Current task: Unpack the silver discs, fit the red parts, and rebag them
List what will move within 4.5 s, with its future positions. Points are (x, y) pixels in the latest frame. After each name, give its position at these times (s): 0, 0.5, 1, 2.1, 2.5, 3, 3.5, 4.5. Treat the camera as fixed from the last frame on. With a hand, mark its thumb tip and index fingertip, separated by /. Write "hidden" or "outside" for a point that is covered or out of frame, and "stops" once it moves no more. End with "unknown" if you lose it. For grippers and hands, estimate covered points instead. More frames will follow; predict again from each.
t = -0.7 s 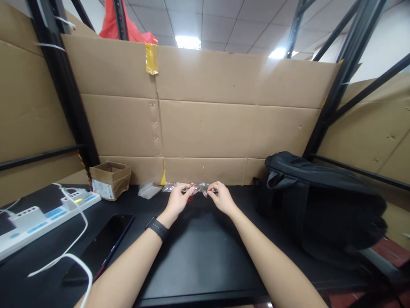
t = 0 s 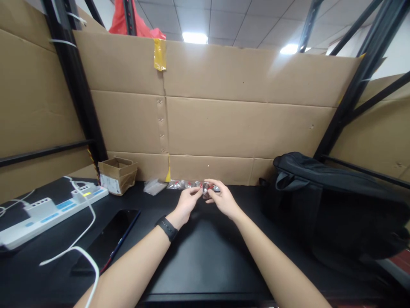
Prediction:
silver disc: (204, 189) (208, 191) (215, 188) (220, 188) (219, 207) (216, 207) (214, 208) (210, 206)
silver disc: (208, 189) (211, 192) (218, 188) (223, 189) (221, 206) (218, 207) (216, 206) (213, 205)
small clear plastic bag: hidden hidden (157, 193) (210, 201) (208, 206) (205, 203) (206, 201) (208, 205)
left hand: (205, 190)/(207, 189) (198, 192)/(202, 189) (169, 194)/(170, 195) (212, 215)/(217, 207) (207, 222)/(217, 216) (208, 225)/(218, 217) (207, 224)/(217, 217) (207, 221)/(216, 211)
right hand: (208, 190)/(206, 182) (207, 198)/(205, 188) (213, 193)/(212, 185) (219, 197)/(217, 187) (221, 214)/(218, 208) (220, 212)/(216, 209) (218, 213)/(215, 207) (215, 211)/(213, 204)

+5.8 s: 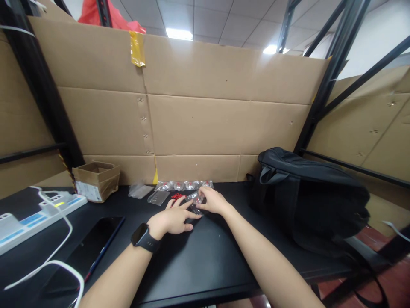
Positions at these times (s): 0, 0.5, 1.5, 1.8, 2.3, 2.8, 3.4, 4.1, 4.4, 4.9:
small clear plastic bag: (195, 203) (198, 203) (198, 200) (197, 202) (199, 203) (199, 198) (224, 185) stops
small red part: hidden hidden hidden hidden hidden hidden hidden hidden (175, 199) (188, 190)
left hand: (190, 229)/(201, 217) (192, 223)/(199, 219) (188, 202)/(194, 195) (194, 207)/(193, 204) (191, 205)/(193, 207) (191, 194)/(193, 195) (194, 207)/(198, 211) (174, 196)/(173, 199) (174, 204)/(173, 207) (188, 192)/(190, 189)
right hand: (198, 206)/(201, 197) (199, 209)/(200, 196) (205, 203)/(206, 203) (203, 210)/(195, 200) (201, 206)/(195, 203) (197, 202)/(199, 195) (228, 186)/(228, 183) (214, 198)/(212, 191) (214, 197)/(212, 190) (211, 193)/(210, 186)

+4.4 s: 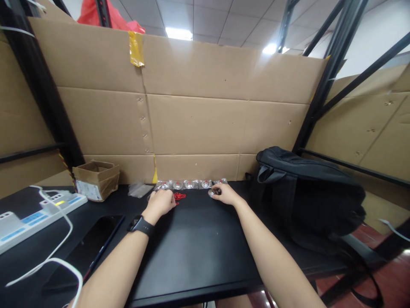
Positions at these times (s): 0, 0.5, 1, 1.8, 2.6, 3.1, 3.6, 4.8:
silver disc: (213, 193) (210, 187) (195, 190) (194, 189) (195, 188) (194, 188) (193, 188) (193, 202)
small red part: (174, 198) (187, 189) (190, 190) (190, 189) (192, 189) (190, 189) (190, 188) (196, 200)
left hand: (174, 203)/(172, 207) (187, 192)/(189, 189) (191, 190)/(192, 192) (190, 191)/(191, 192) (194, 190)/(193, 188) (192, 190)/(192, 190) (190, 190)/(191, 189) (182, 185)/(183, 184)
right hand: (213, 196)/(211, 190) (210, 193)/(209, 185) (195, 198)/(195, 186) (193, 198)/(194, 188) (196, 198)/(197, 185) (195, 197)/(197, 185) (194, 197)/(195, 186) (197, 196)/(197, 198)

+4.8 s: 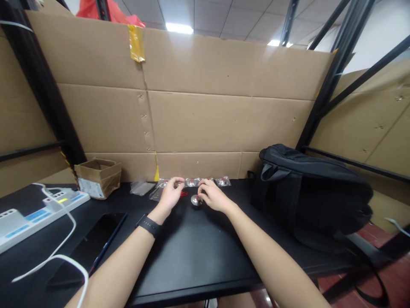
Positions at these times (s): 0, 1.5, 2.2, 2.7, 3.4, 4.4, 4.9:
silver disc: (195, 200) (203, 206) stops
silver disc: hidden (214, 191) (214, 191) (213, 186) (194, 186) (194, 190) (206, 192)
small red part: (199, 198) (204, 205) stops
small red part: hidden hidden hidden (194, 189) (191, 186) (195, 188) (206, 189)
left hand: (184, 183)/(185, 182) (180, 196)/(181, 200) (192, 195)/(193, 197) (195, 192)/(195, 191) (193, 186)/(193, 187) (196, 191)/(196, 195) (194, 195)/(195, 197)
right hand: (199, 194)/(199, 196) (215, 195)/(214, 189) (214, 194)/(212, 187) (209, 188)/(210, 180) (194, 193)/(196, 182) (197, 188)/(197, 189) (207, 188)/(207, 189)

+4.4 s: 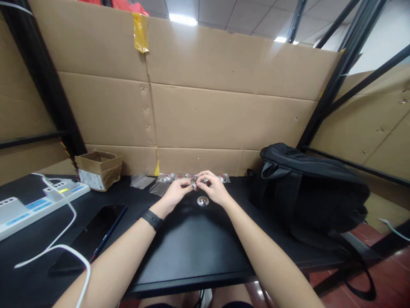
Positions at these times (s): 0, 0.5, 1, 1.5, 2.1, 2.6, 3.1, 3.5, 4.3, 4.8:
silver disc: (202, 201) (202, 201) (203, 204) (200, 201) (192, 183) (193, 184) (205, 180) (207, 179) (205, 187) (205, 199)
silver disc: (195, 185) (206, 188) (211, 196) (212, 200) (205, 183) (196, 185) (208, 180) (209, 179) (208, 186) (207, 198)
small red part: (196, 183) (206, 185) (212, 194) (213, 197) (207, 183) hidden hidden hidden hidden hidden
small clear plastic bag: hidden hidden hidden hidden hidden hidden (159, 183) (159, 192) (198, 206) (198, 207)
left hand: (197, 186)/(197, 190) (194, 190)/(195, 192) (205, 203)/(204, 204) (200, 196)/(198, 200) (191, 184)/(192, 187) (192, 184)/(193, 186) (175, 184)/(178, 182) (164, 192)/(161, 192) (191, 212)/(194, 211) (195, 210)/(198, 203)
right hand: (198, 183)/(197, 184) (208, 184)/(207, 185) (214, 190)/(214, 194) (213, 200)/(212, 197) (208, 184)/(207, 185) (196, 185)/(196, 178) (200, 183)/(203, 173) (204, 181)/(206, 173) (203, 197)/(204, 186) (204, 212)/(204, 203)

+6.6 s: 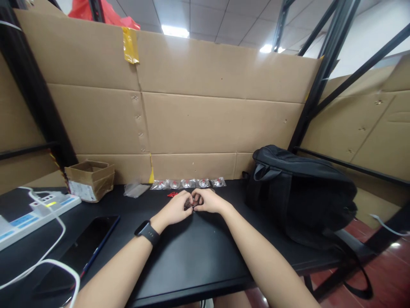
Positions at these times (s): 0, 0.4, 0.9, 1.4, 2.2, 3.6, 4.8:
small clear plastic bag: (192, 204) (192, 202) (192, 199) (189, 202) (192, 198) (192, 199) (217, 181)
left hand: (192, 207)/(191, 206) (191, 213)/(195, 202) (193, 213)/(197, 189) (191, 214)/(191, 189) (188, 200)/(188, 202) (186, 200)/(185, 204) (140, 196)/(142, 185)
right hand: (196, 210)/(192, 199) (196, 211)/(194, 198) (188, 204)/(193, 192) (193, 200)/(195, 191) (197, 199)/(197, 199) (194, 205)/(193, 197) (219, 183)/(218, 179)

